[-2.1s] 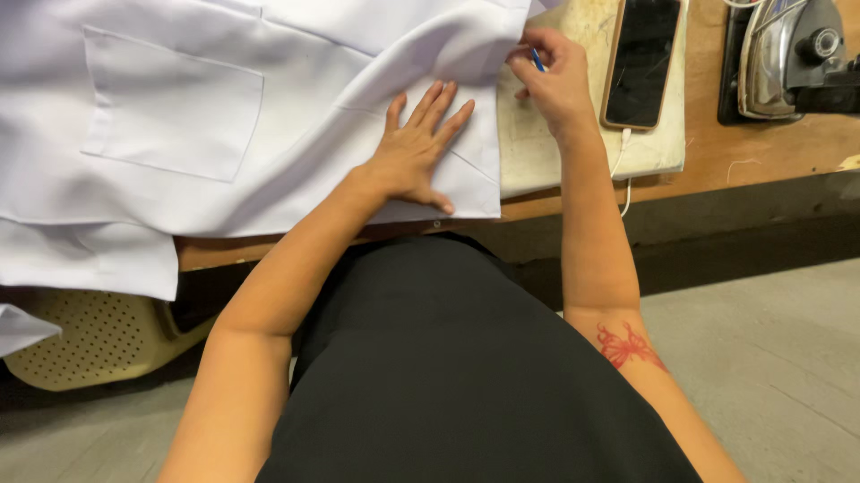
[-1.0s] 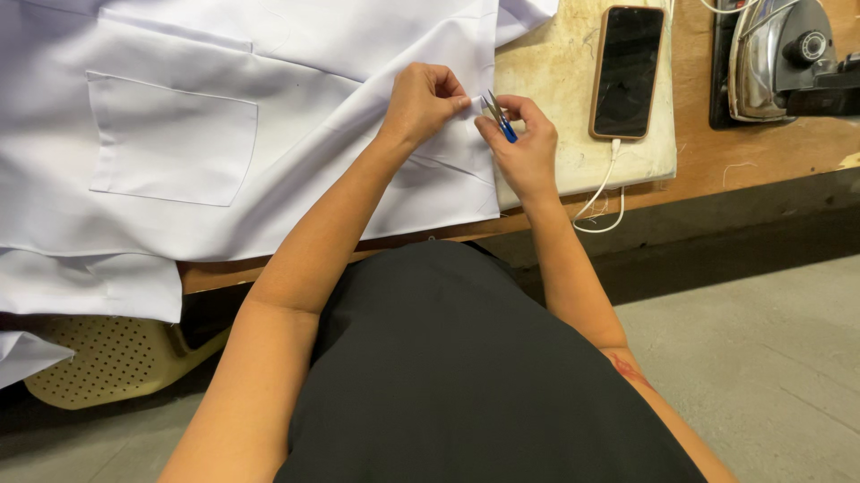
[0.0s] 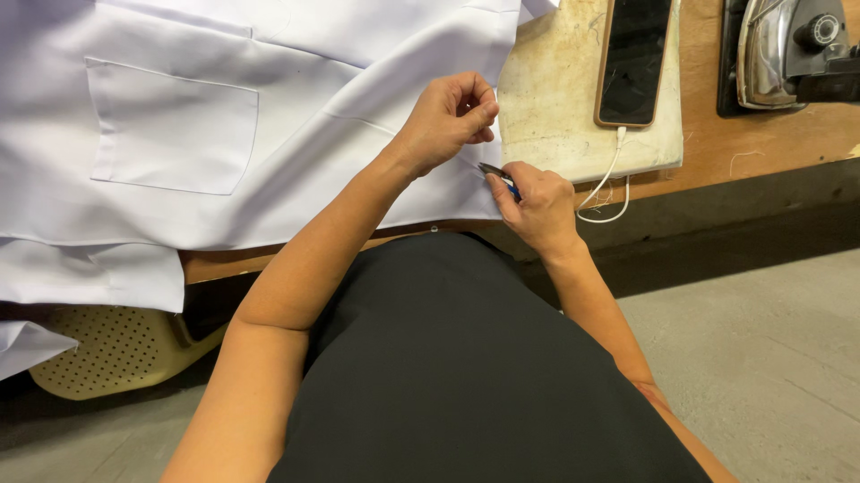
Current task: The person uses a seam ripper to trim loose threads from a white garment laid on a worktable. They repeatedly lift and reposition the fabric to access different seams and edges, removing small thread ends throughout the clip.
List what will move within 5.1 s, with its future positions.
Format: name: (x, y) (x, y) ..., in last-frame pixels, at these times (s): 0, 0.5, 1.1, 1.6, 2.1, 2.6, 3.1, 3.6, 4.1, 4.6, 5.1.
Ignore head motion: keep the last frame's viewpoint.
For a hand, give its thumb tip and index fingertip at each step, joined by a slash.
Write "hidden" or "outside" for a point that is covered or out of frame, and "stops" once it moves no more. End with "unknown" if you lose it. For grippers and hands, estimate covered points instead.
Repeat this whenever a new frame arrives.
blue-handled thread snips: (503, 178) (516, 172) (514, 176) (578, 188) (550, 173) (540, 201) (538, 201) (529, 186) (519, 182) (534, 187) (544, 197)
left hand: (501, 102)/(491, 114) (416, 140)/(427, 116) (474, 190)/(459, 97) (498, 228)/(520, 165) (489, 184)/(493, 178) (477, 187)/(493, 173) (481, 190)/(488, 177) (488, 166)/(493, 169) (488, 172)/(495, 171) (480, 180)/(494, 169) (479, 186)/(485, 184)
right hand: (489, 176)/(504, 175) (496, 178)/(511, 162) (500, 177)/(509, 180) (564, 179)/(570, 185) (550, 173)/(535, 170) (519, 192)/(523, 196) (516, 191)/(521, 194) (505, 178)/(517, 172) (506, 171)/(516, 169) (519, 189)/(520, 189) (524, 188)/(528, 193)

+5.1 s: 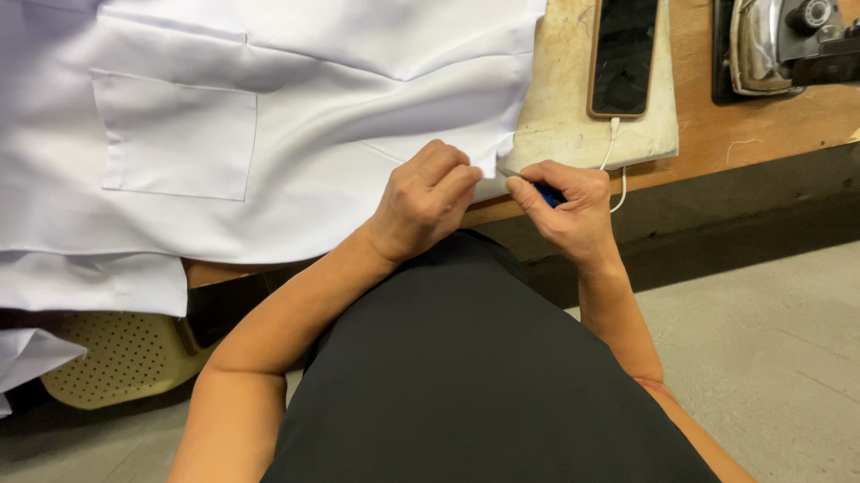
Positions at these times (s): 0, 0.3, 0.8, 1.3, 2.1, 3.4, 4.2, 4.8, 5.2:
white garment: (278, 130) (272, 129) (292, 143) (265, 151) (287, 146) (281, 147) stops
blue-handled thread snips: (535, 186) (543, 65) (479, 176) (457, 55) (354, 126) (359, 101) (321, 124) (318, 136) (340, 112)
left hand: (468, 177)/(474, 174) (403, 252)/(422, 248) (205, 360)/(237, 342) (185, 266)/(192, 255) (315, 136)/(317, 146) (330, 131)/(308, 129) (301, 132)/(300, 138) (294, 126)/(295, 134) (283, 134)/(283, 140)
right hand: (515, 179)/(519, 183) (520, 65)/(538, 53) (473, 178)/(470, 164) (439, 63)/(452, 32) (346, 134)/(352, 121) (341, 106)/(353, 98) (317, 131)/(331, 130) (310, 145)/(325, 136) (327, 119)/(338, 116)

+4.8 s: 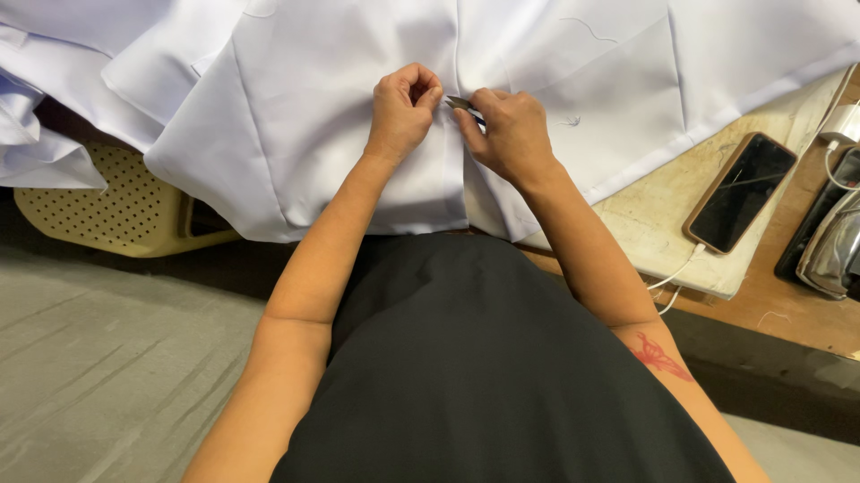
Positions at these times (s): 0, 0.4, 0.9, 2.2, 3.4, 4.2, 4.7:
white garment: (417, 102) (417, 97) (417, 97) (402, 98) (419, 85) (405, 86) (407, 88)
blue-handled thread snips: (469, 109) (496, 100) (526, 103) (553, 109) (472, 88) (511, 89) (495, 110)
left hand: (440, 87)/(438, 95) (429, 88)/(427, 94) (443, 98)/(435, 103) (475, 119)/(467, 73) (449, 64)/(447, 69) (433, 84)/(444, 84) (453, 77)/(459, 54)
right hand: (458, 112)/(474, 112) (483, 99)/(490, 102) (517, 101)/(519, 111) (552, 90)/(540, 102) (460, 88)/(471, 92) (498, 84)/(504, 90) (476, 104)/(493, 108)

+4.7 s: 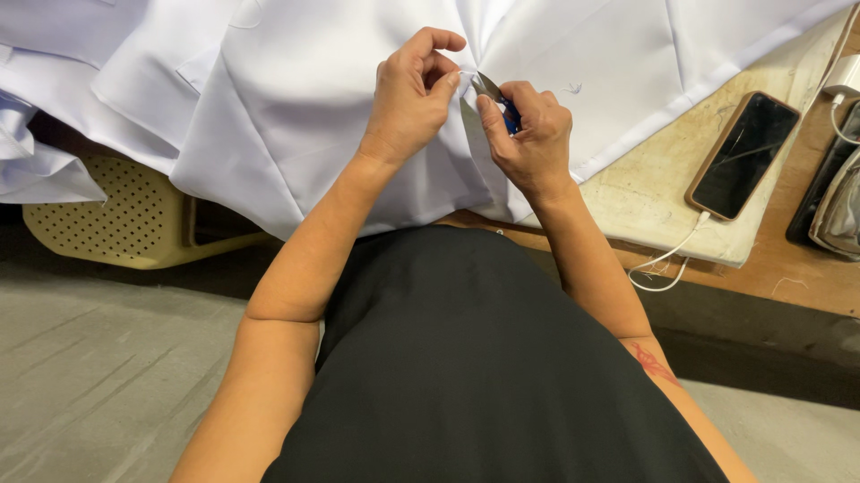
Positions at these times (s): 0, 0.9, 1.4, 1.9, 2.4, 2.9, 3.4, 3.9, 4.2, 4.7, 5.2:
white garment: (410, 89) (378, 92) (384, 92) (387, 91) (389, 93) (402, 88) (427, 87) (429, 85) (441, 43) stops
blue-handled thread snips: (500, 103) (584, 115) (591, 107) (518, 180) (513, 178) (603, 132) (605, 152) (598, 156) (603, 154) (597, 139) (635, 126)
left hand: (455, 73)/(460, 49) (427, 68)/(442, 58) (501, 171)/(498, 169) (497, 153)/(492, 155) (497, 150)/(493, 153) (516, 184)/(531, 175) (557, 171)/(558, 151) (553, 137)/(548, 143) (521, 236)/(546, 251) (554, 125)/(554, 125) (532, 172)/(548, 177)
right hand: (480, 99)/(498, 102) (575, 105)/(577, 114) (584, 103)/(580, 111) (506, 184)/(517, 184) (497, 178)/(504, 182) (603, 131)/(594, 144) (592, 142)/(595, 146) (583, 151)/(596, 147) (589, 147)/(604, 145) (583, 135)/(597, 136) (628, 126)/(628, 127)

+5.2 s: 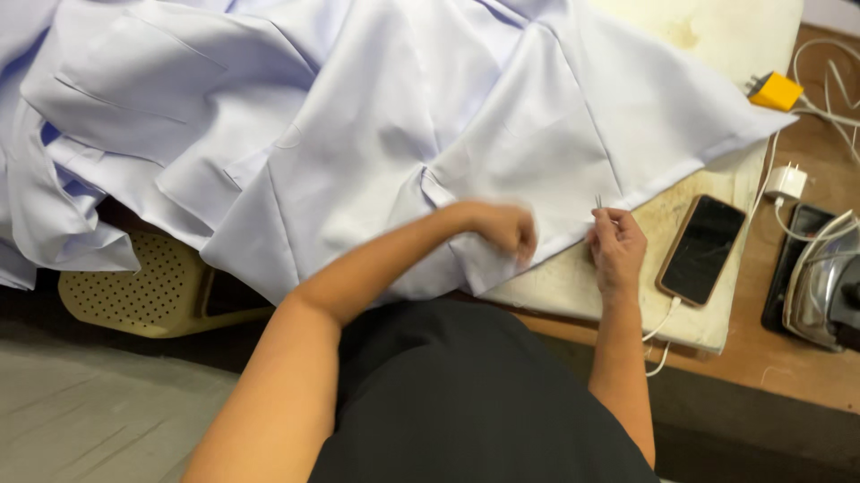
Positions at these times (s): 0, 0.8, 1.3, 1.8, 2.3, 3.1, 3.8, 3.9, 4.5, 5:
white garment: (410, 141) (407, 163) (410, 165) (393, 169) (404, 156) (413, 161) (419, 173) (411, 171) (418, 183) (419, 177)
blue-handled thread snips: (602, 215) (663, 121) (652, 133) (648, 139) (653, 135) (595, 202) (629, 168) (628, 167) (630, 173) (622, 235)
left hand: (515, 255)/(530, 259) (381, 279)/(389, 272) (415, 189)/(420, 183) (271, 168)/(280, 169) (382, 190)/(365, 174) (356, 192)/(335, 175) (516, 227)/(535, 233) (518, 306)/(539, 308) (544, 331)/(557, 321) (565, 253)/(569, 252)
right hand: (596, 214)/(596, 215) (653, 143)/(669, 121) (650, 151)/(660, 130) (650, 156)/(659, 139) (659, 152)/(662, 139) (606, 216)/(598, 195) (623, 181)/(627, 167) (622, 176)/(625, 167) (623, 178)/(625, 169) (614, 220)/(619, 216)

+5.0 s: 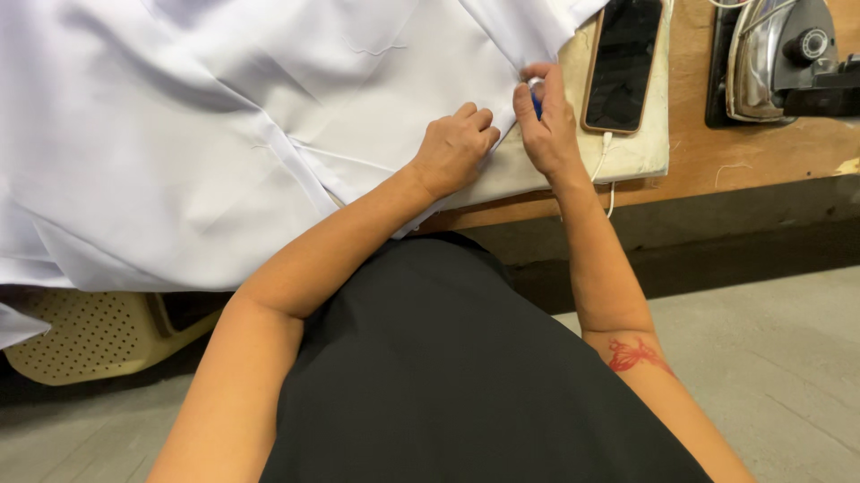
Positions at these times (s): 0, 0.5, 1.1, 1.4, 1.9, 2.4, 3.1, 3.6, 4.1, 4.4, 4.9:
white garment: (269, 123) (270, 121) (268, 131) (256, 132) (278, 80) (252, 105) (242, 99) (236, 98) (242, 117) stops
blue-handled thread snips: (535, 99) (514, 143) (492, 157) (474, 146) (408, 171) (566, 15) (655, 1) (304, 67) (294, 77) (235, 145) (209, 155)
left hand: (482, 144)/(486, 141) (466, 112)/(463, 115) (394, 206)/(411, 185) (356, 243)/(390, 222) (204, 220)/(222, 206) (274, 278)/(287, 273) (228, 169)/(230, 158) (219, 139)/(213, 126) (195, 134)/(200, 143) (163, 137)/(176, 141) (165, 140)/(176, 143)
right hand: (520, 85)/(526, 76) (502, 145)/(519, 144) (488, 163)/(480, 138) (478, 153)/(471, 140) (426, 178)/(400, 161) (572, 23)/outside outside (310, 72)/(276, 51) (295, 87)/(290, 70) (230, 157)/(243, 140) (209, 163)/(235, 154)

